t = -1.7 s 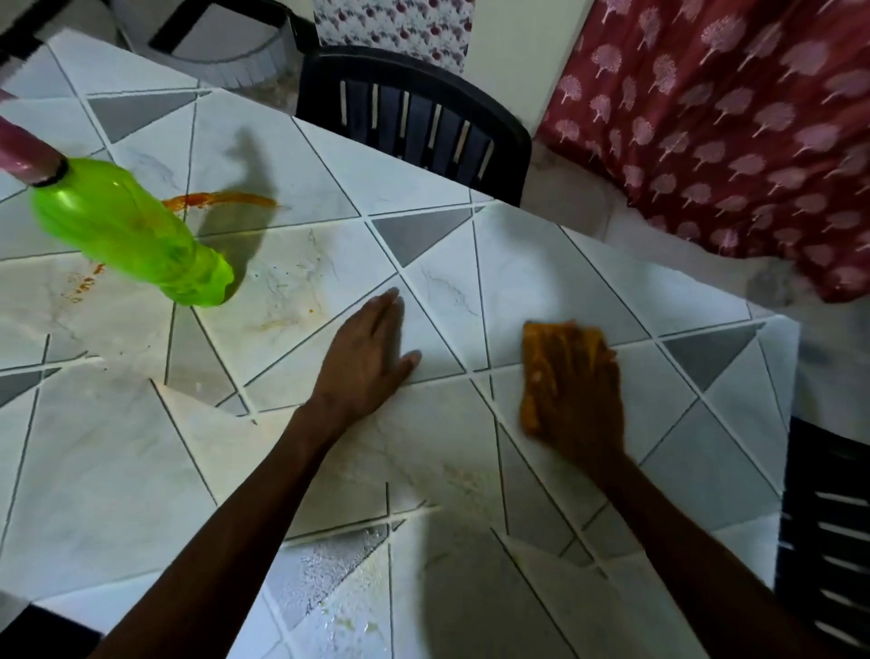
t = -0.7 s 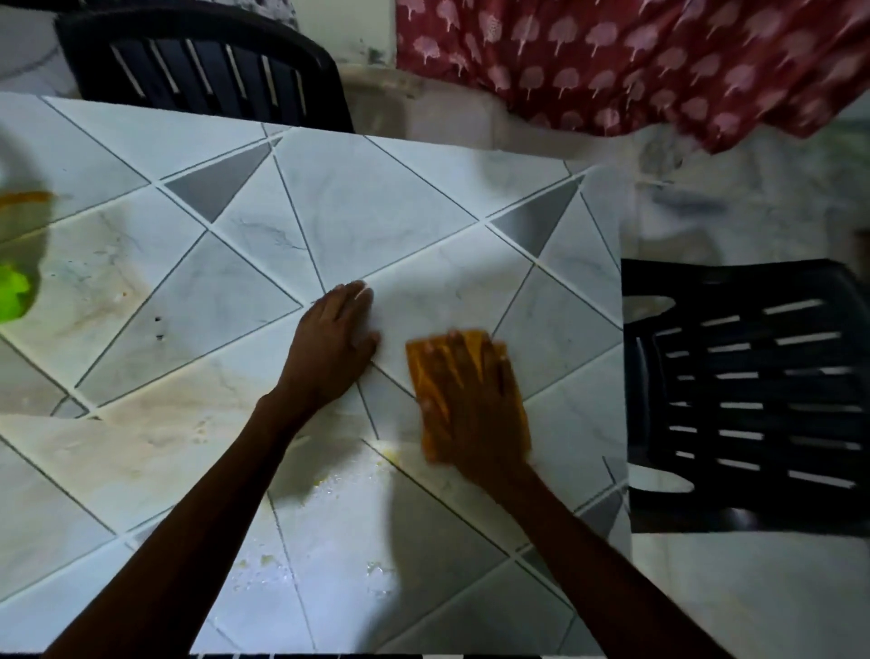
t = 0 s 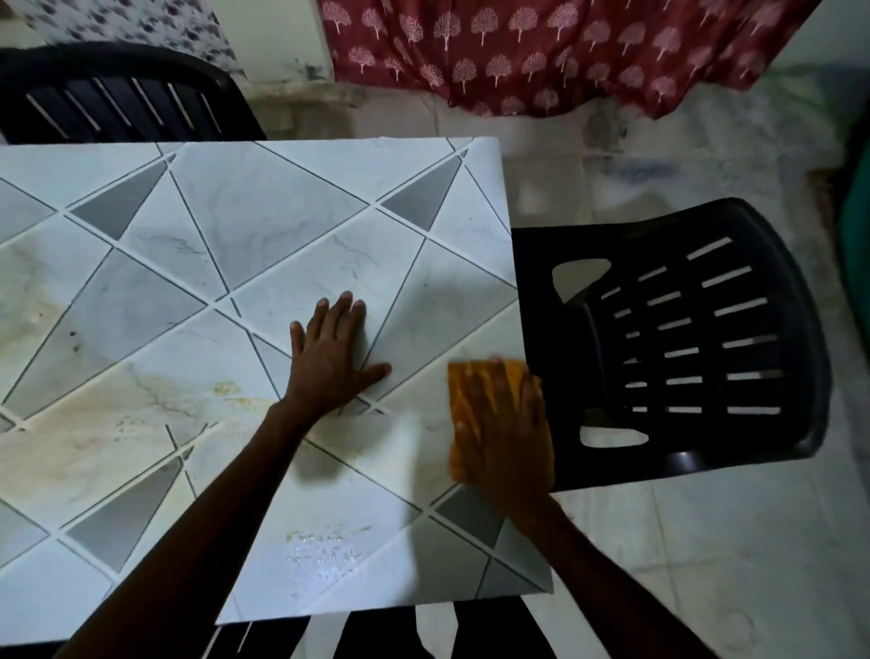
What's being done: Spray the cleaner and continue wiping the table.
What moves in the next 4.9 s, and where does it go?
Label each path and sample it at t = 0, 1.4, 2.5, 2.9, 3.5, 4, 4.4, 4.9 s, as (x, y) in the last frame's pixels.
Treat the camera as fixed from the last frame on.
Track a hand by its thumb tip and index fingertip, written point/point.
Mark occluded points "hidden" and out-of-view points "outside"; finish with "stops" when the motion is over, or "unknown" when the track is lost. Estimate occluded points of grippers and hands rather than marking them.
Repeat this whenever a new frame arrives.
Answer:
orange cloth: (498, 421) (428, 493) (521, 467) (461, 519) (365, 356) (442, 430) (351, 522) (352, 509)
left hand: (389, 367)/(355, 304) (375, 394)/(357, 339) (375, 394)/(361, 339) (381, 393)/(363, 337) (277, 440)/(270, 405) (243, 429)/(243, 403) (242, 433)/(243, 401) (251, 440)/(241, 406)
right hand: (466, 418)/(483, 369) (394, 491)/(401, 438) (497, 457)/(518, 413) (425, 523)/(427, 463) (324, 370)/(347, 320) (411, 435)/(433, 384) (324, 535)/(325, 469) (317, 515)/(336, 451)

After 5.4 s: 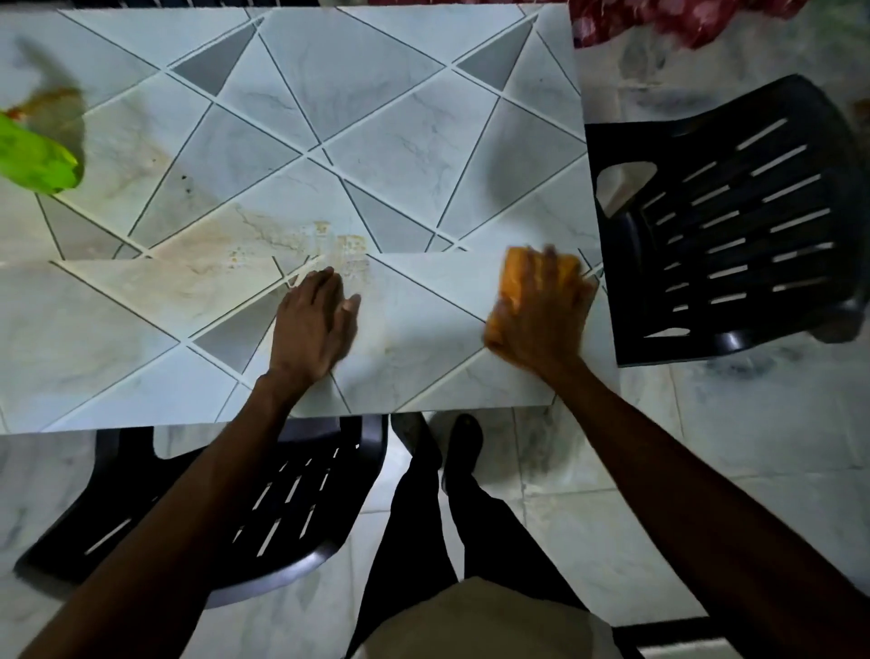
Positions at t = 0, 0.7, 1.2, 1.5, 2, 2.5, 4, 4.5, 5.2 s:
orange cloth: (538, 304) (447, 279) (449, 305) (330, 310) (333, 167) (340, 305) (282, 286) (214, 323) (161, 352)
left hand: (350, 300)/(337, 286) (321, 342)/(296, 307) (290, 352)/(274, 313) (266, 346)/(248, 314) (247, 322)/(219, 294) (249, 312)/(219, 291) (153, 358)/(122, 337) (145, 370)/(120, 340) (85, 411)/(86, 362)
right hand: (503, 302)/(532, 260) (417, 287)/(441, 239) (420, 304)/(445, 264) (301, 330)/(305, 271) (305, 183)/(308, 138) (356, 335)/(309, 295) (293, 311)/(244, 276) (201, 350)/(157, 319) (121, 380)/(106, 339)

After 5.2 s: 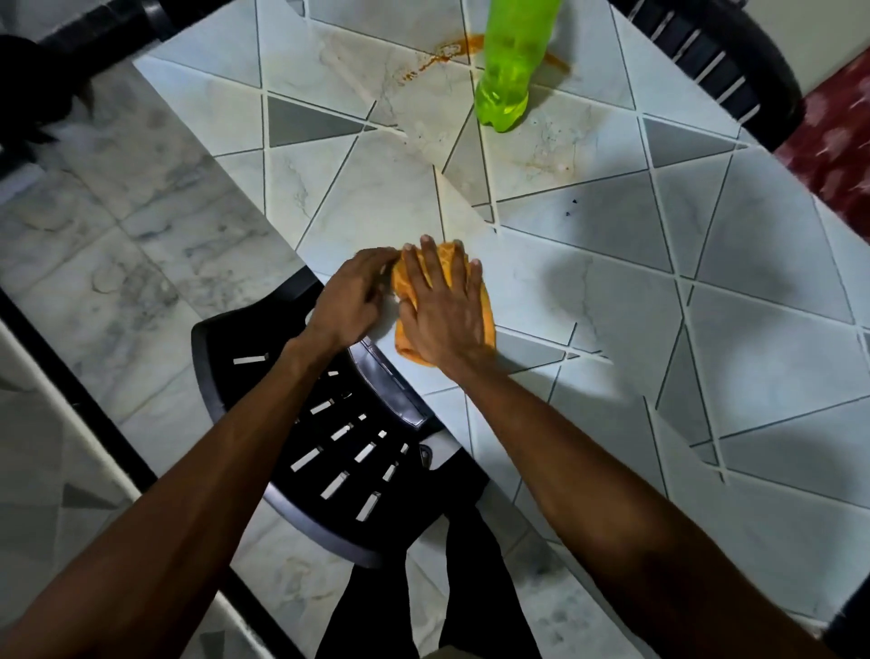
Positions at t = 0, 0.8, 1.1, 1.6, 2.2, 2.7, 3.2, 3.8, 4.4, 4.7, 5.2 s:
orange cloth: (442, 304) (420, 363) (465, 414) (468, 392) (538, 297) (639, 191) (527, 276) (432, 323) (393, 336) (463, 352) (481, 342)
left hand: (370, 299)/(397, 261) (370, 301)/(370, 262) (376, 306)/(377, 263) (390, 320)/(379, 261) (429, 318)/(425, 250) (439, 306)/(457, 221) (438, 308)/(453, 224) (372, 315)/(356, 240) (346, 328)/(352, 243) (352, 322)/(355, 238) (381, 292)/(357, 245)
right hand: (406, 300)/(418, 255) (376, 362)/(398, 309) (432, 420)/(445, 368) (427, 388)/(447, 335) (510, 295)/(529, 253) (613, 188)/(636, 159) (509, 288)/(509, 233) (406, 333)/(399, 283) (358, 344)/(358, 298) (448, 352)/(446, 311) (464, 362)/(453, 308)

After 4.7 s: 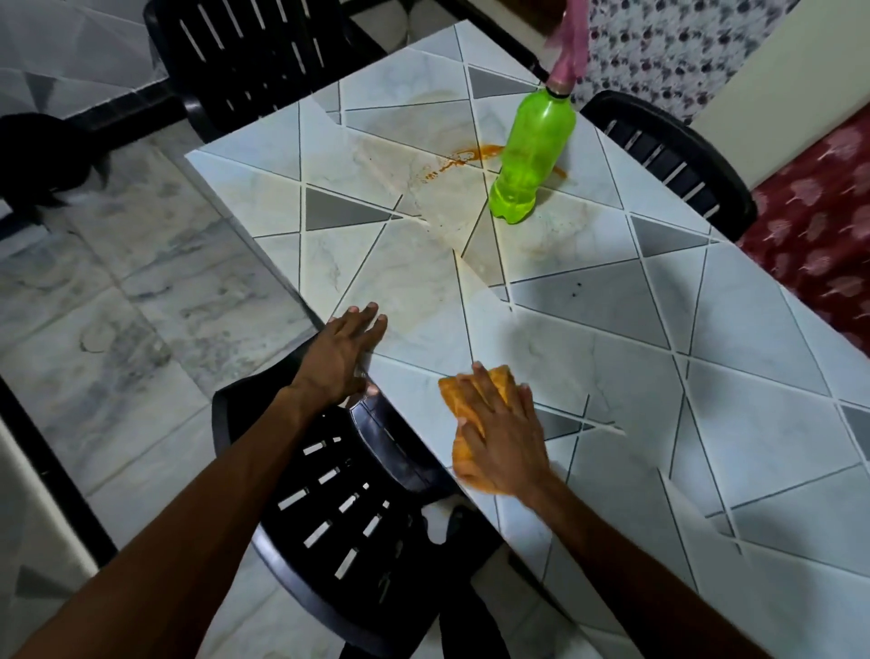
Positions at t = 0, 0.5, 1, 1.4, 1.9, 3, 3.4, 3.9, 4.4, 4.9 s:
orange cloth: (484, 424) (497, 415) (478, 390) (556, 356) (484, 424) (424, 412) (386, 368) (365, 315) (468, 364) (494, 428)
left hand: (377, 394)/(383, 314) (407, 366)/(384, 320) (412, 369)/(384, 315) (413, 373)/(386, 321) (397, 367)/(385, 323) (324, 345)/(361, 336) (346, 294)/(366, 298) (375, 239)/(375, 245) (434, 254)/(445, 252) (417, 284)/(422, 282)
right hand: (470, 424)/(466, 383) (486, 434)/(473, 380) (465, 390)/(454, 350) (546, 343)/(543, 312) (465, 432)/(464, 389) (377, 395)/(396, 359) (367, 337)/(375, 323) (316, 283)/(357, 293) (438, 353)/(461, 338) (472, 416)/(486, 458)

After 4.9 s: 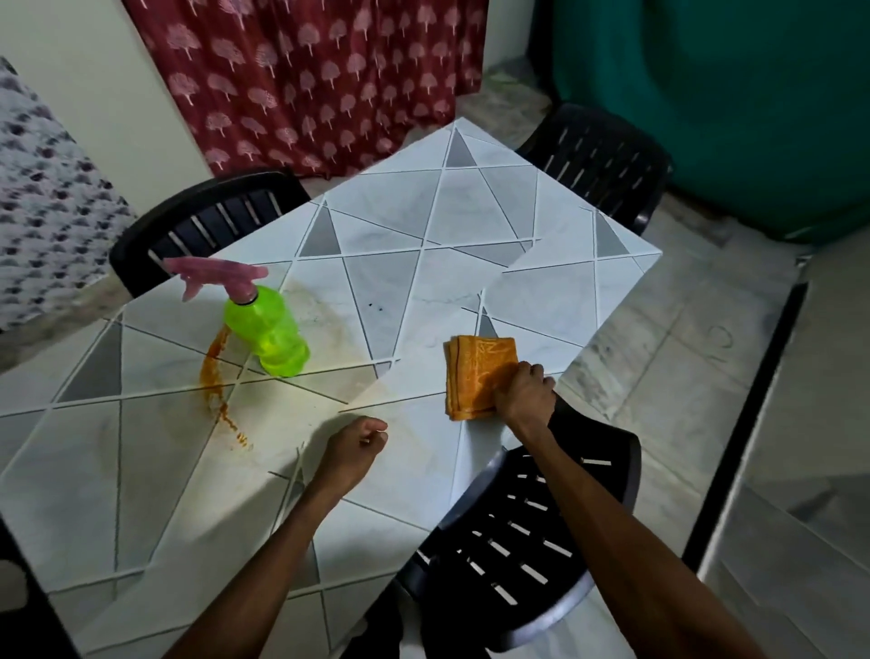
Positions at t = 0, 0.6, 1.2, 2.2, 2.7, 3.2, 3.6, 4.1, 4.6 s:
green spray bottle with pink nozzle: (264, 321) (262, 319) (231, 333) (136, 475) (232, 418) (343, 405) (264, 505) (283, 577) (403, 540)
left hand: (387, 440)/(387, 434) (212, 471)/(170, 451) (183, 471)/(148, 452) (131, 489)/(62, 458) (155, 477)/(73, 459) (204, 467)/(137, 427) (183, 543)/(103, 520) (203, 610)/(117, 603) (284, 593)/(242, 565)
right hand: (497, 387)/(522, 377) (239, 332)/(258, 280) (147, 274)/(148, 262) outside (132, 357)/(126, 343) (279, 324)/(276, 309) (150, 424)/(159, 450) (143, 547)/(141, 560) (339, 473)/(324, 446)

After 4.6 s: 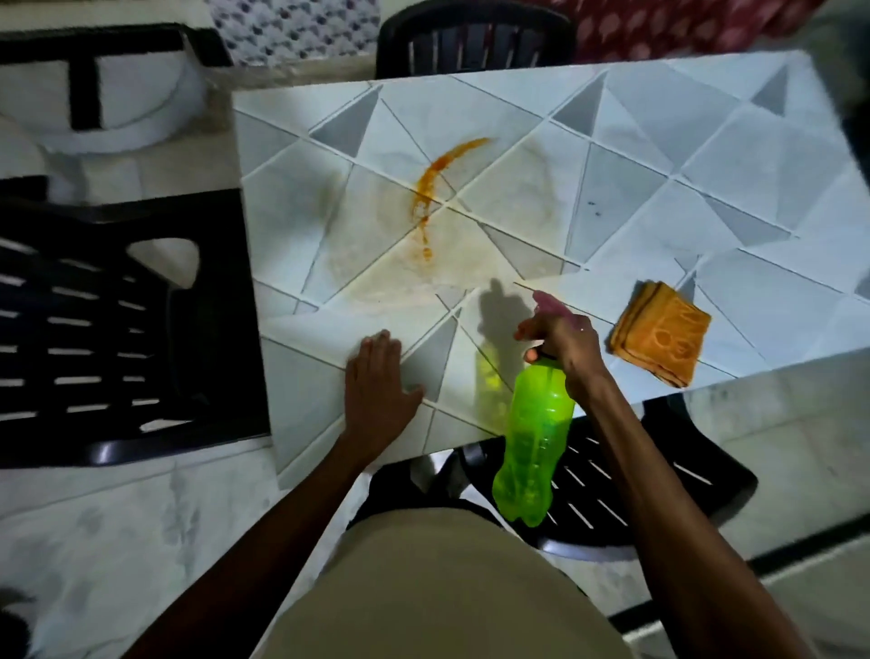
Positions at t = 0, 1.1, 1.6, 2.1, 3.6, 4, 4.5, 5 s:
green spray bottle with pink nozzle: (538, 421) (573, 425) (517, 513) (476, 576) (638, 607) (660, 560) (597, 552) (596, 490)
left hand: (420, 394)/(394, 353) (428, 418)/(392, 376) (389, 453)/(341, 405) (349, 480)/(293, 424) (426, 468)/(388, 413) (446, 458)/(424, 394) (450, 424)/(431, 357) (465, 379)/(453, 313)
right hand: (531, 333)/(527, 303) (590, 324)/(571, 303) (460, 430)/(446, 438) (405, 481)/(378, 474) (581, 514)/(565, 516) (649, 465)/(630, 423) (563, 443)/(549, 419) (572, 383)/(553, 345)

